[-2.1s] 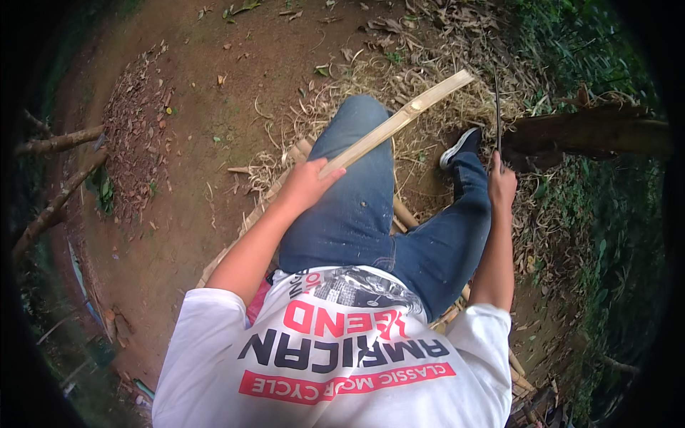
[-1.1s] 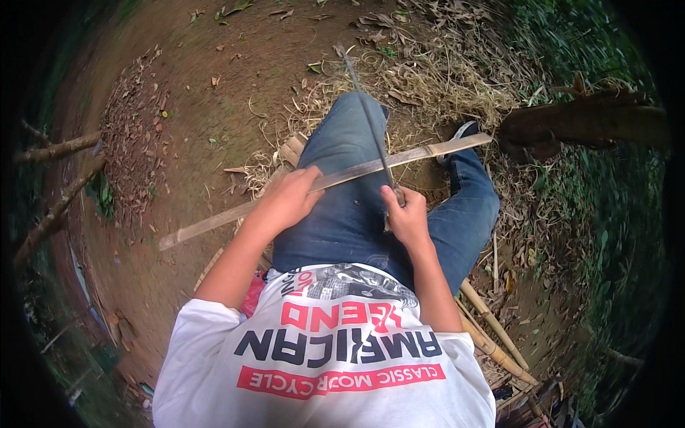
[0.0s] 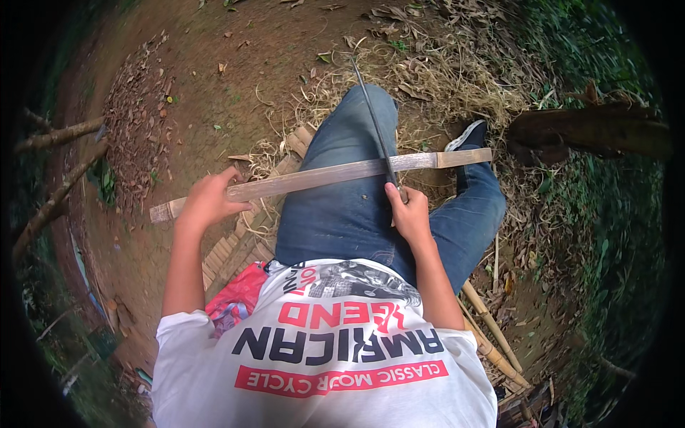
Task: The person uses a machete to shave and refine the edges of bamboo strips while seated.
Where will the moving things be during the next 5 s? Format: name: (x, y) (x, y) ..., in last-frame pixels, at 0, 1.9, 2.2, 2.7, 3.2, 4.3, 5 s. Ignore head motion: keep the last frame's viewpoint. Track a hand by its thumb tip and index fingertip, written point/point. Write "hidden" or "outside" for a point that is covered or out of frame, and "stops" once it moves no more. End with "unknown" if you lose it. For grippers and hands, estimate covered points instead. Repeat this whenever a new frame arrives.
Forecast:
flat bamboo strip: (323, 177) (364, 170) (364, 170) (342, 169) (331, 168) stops
machete with wooden handle: (380, 141) (373, 145) (369, 137) (414, 129) (423, 121) (366, 162) (406, 135)
right hand: (386, 186)/(395, 205) (379, 188)/(384, 206) (377, 188)/(381, 207) (414, 192)/(405, 210) (422, 179)/(419, 206) (401, 217)/(402, 203) (424, 201)/(429, 191)

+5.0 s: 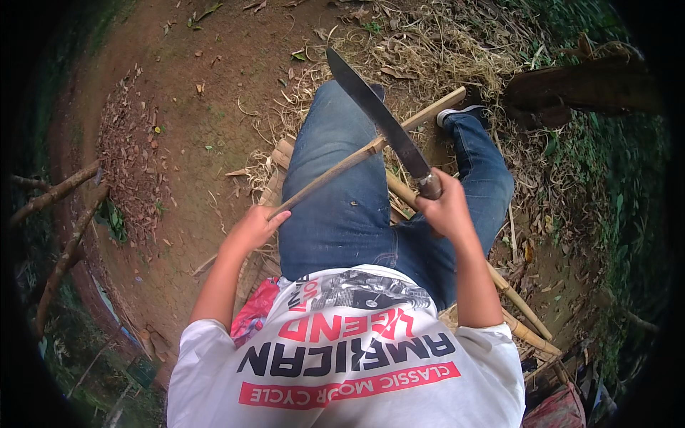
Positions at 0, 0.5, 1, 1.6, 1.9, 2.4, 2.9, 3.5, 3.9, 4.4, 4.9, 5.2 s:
flat bamboo strip: (324, 178) (325, 177) (327, 173) (330, 169) (332, 172) (330, 177) (334, 175) (330, 172) (333, 168) stops
machete with wooden handle: (390, 128) (415, 124) (421, 125) (389, 144) (420, 118) (445, 112) (456, 109) (429, 121) (425, 124) (423, 130) (459, 122) (417, 137)
left hand: (288, 213)/(276, 219) (293, 211)/(282, 217) (294, 208)/(285, 212) (296, 205)/(286, 211) (298, 209)/(280, 213) (301, 205)/(279, 204) (306, 202)/(285, 196) (303, 199)/(282, 192) (306, 196)/(284, 190) (307, 195)/(285, 188) stops
right hand: (421, 196)/(424, 184) (422, 190)/(425, 182) (437, 199)/(436, 185) (418, 216)/(416, 203) (419, 188)/(427, 186) (441, 177)/(445, 166) (457, 178)/(459, 168) (445, 194)/(447, 184) (440, 203)/(445, 190) (430, 195)/(434, 189) (437, 190)/(442, 186) (423, 216)/(431, 206)

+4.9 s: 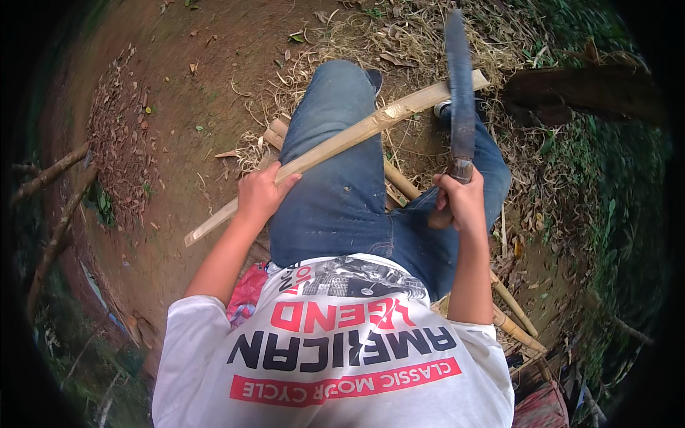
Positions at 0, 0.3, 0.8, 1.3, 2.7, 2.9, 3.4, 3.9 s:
flat bamboo strip: (330, 148) (327, 149) (322, 152) (319, 151) stops
machete with wooden handle: (462, 111) (418, 122) (413, 123) (405, 121) (409, 116) (402, 119) (441, 95) (423, 110)
right hand: (435, 178)/(441, 174) (421, 204)/(428, 194) (414, 200)/(422, 191) (410, 198)/(415, 189) (420, 192)/(428, 182) (418, 185)/(422, 178) (423, 168)/(429, 162) (422, 176)/(428, 167)

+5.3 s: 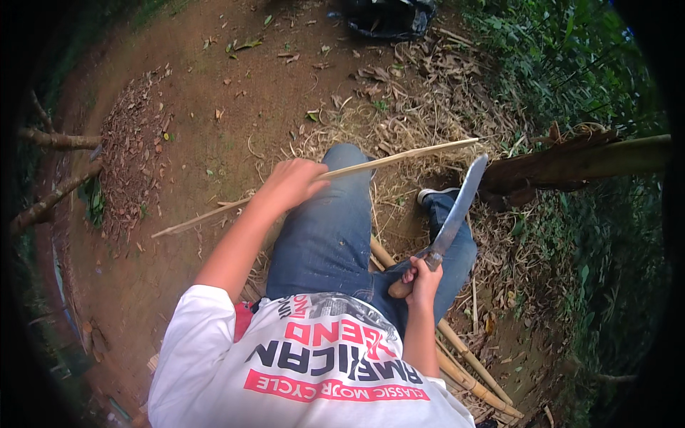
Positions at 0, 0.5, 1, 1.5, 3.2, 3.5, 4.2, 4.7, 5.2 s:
flat bamboo strip: (326, 175) (308, 132) (333, 107) (346, 114) (364, 124) (348, 190) (350, 194) (360, 193) (358, 197)
machete with wooden handle: (451, 226) (501, 240) (428, 189) (431, 200) (446, 201) (445, 178) (435, 167) (447, 177) (451, 190)
left hand: (327, 185)/(322, 174) (306, 134)/(318, 130) (353, 138)/(358, 132) (353, 143)/(364, 135) (333, 202)/(331, 193) (280, 235)/(275, 229) (265, 222)/(253, 221) (274, 213)/(258, 212) (270, 208)/(254, 205)
right hand: (414, 257)/(422, 260) (449, 257)/(457, 263) (407, 251)/(415, 244) (393, 258)/(404, 256) (402, 244)/(412, 239) (415, 227)/(424, 227) (423, 210)/(428, 208) (431, 218)/(436, 215) (444, 232)/(449, 228)

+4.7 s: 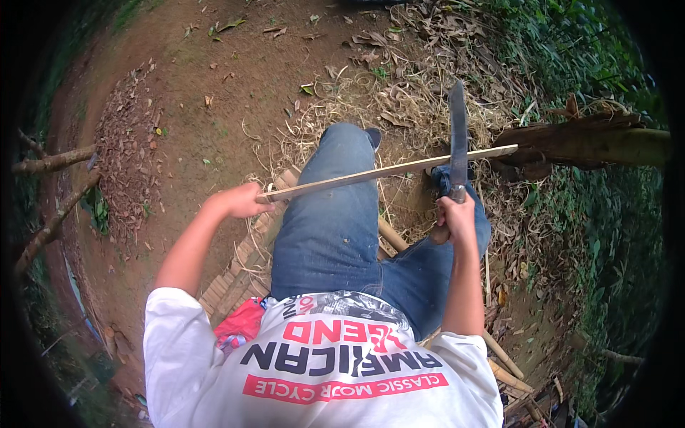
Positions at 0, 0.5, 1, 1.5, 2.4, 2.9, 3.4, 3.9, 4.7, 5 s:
flat bamboo strip: (364, 177) (362, 182) (373, 178) (373, 177) (372, 176) (371, 175) (374, 174) (376, 173) stops
machete with wooden handle: (459, 156) (464, 170) (481, 172) (485, 171) (487, 168) (438, 165) (478, 166) (473, 167) (486, 164) (472, 163)
left hand: (272, 208)/(256, 207) (267, 203)/(251, 201) (273, 207)/(259, 202) (274, 210)/(260, 201) (276, 211)/(261, 205) (277, 212)/(263, 208) (279, 212)/(270, 205) (281, 212)/(268, 208) (284, 210)/(270, 202) (284, 213)/(269, 208)
right hand: (442, 201)/(448, 198) (456, 215)/(462, 211) (461, 212)/(468, 211) (469, 215)/(476, 214) (474, 215)/(481, 212) (453, 217)/(458, 209) (466, 210)/(473, 207) (461, 214)/(468, 210) (466, 209)/(472, 206) (463, 208)/(470, 205)

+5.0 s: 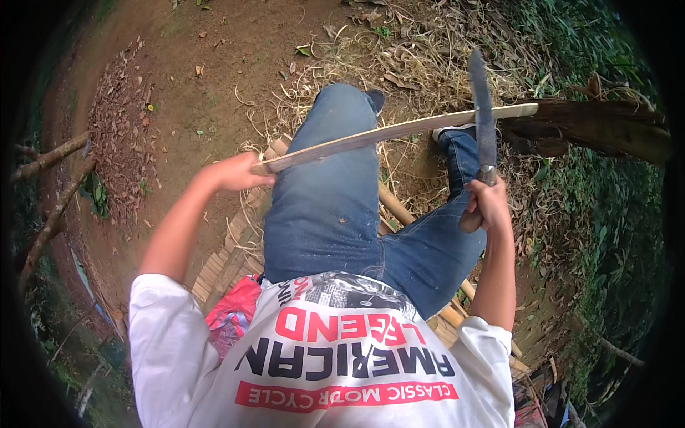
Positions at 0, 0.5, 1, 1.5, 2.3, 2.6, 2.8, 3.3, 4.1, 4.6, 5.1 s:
flat bamboo strip: (378, 135) (382, 130) (383, 132) (372, 131) (379, 125) (381, 127) (381, 129) (390, 126) (402, 116) (389, 108) (388, 105)
machete with wooden handle: (485, 133) (495, 128) (511, 124) (470, 128) (452, 124) (464, 123) (465, 121) (474, 120) (380, 143) (368, 146) (387, 136)
left hand: (273, 186)/(258, 181) (274, 184)/(264, 177) (276, 181)/(269, 177) (262, 181)/(253, 175) (271, 187)/(266, 181) (275, 186)/(268, 179) (277, 187)/(268, 179) (280, 185)/(281, 174) (279, 177)/(278, 162) (279, 177)/(281, 167) (283, 178)/(284, 169)
right hand: (473, 182)/(481, 179) (477, 181)/(485, 177) (481, 179)/(488, 174) (457, 188)/(466, 180) (451, 195)/(459, 183) (463, 191)/(469, 180) (451, 181)/(458, 173) (453, 183)/(461, 173) (387, 211)/(391, 199) (375, 207)/(378, 193) (375, 205)/(377, 190)

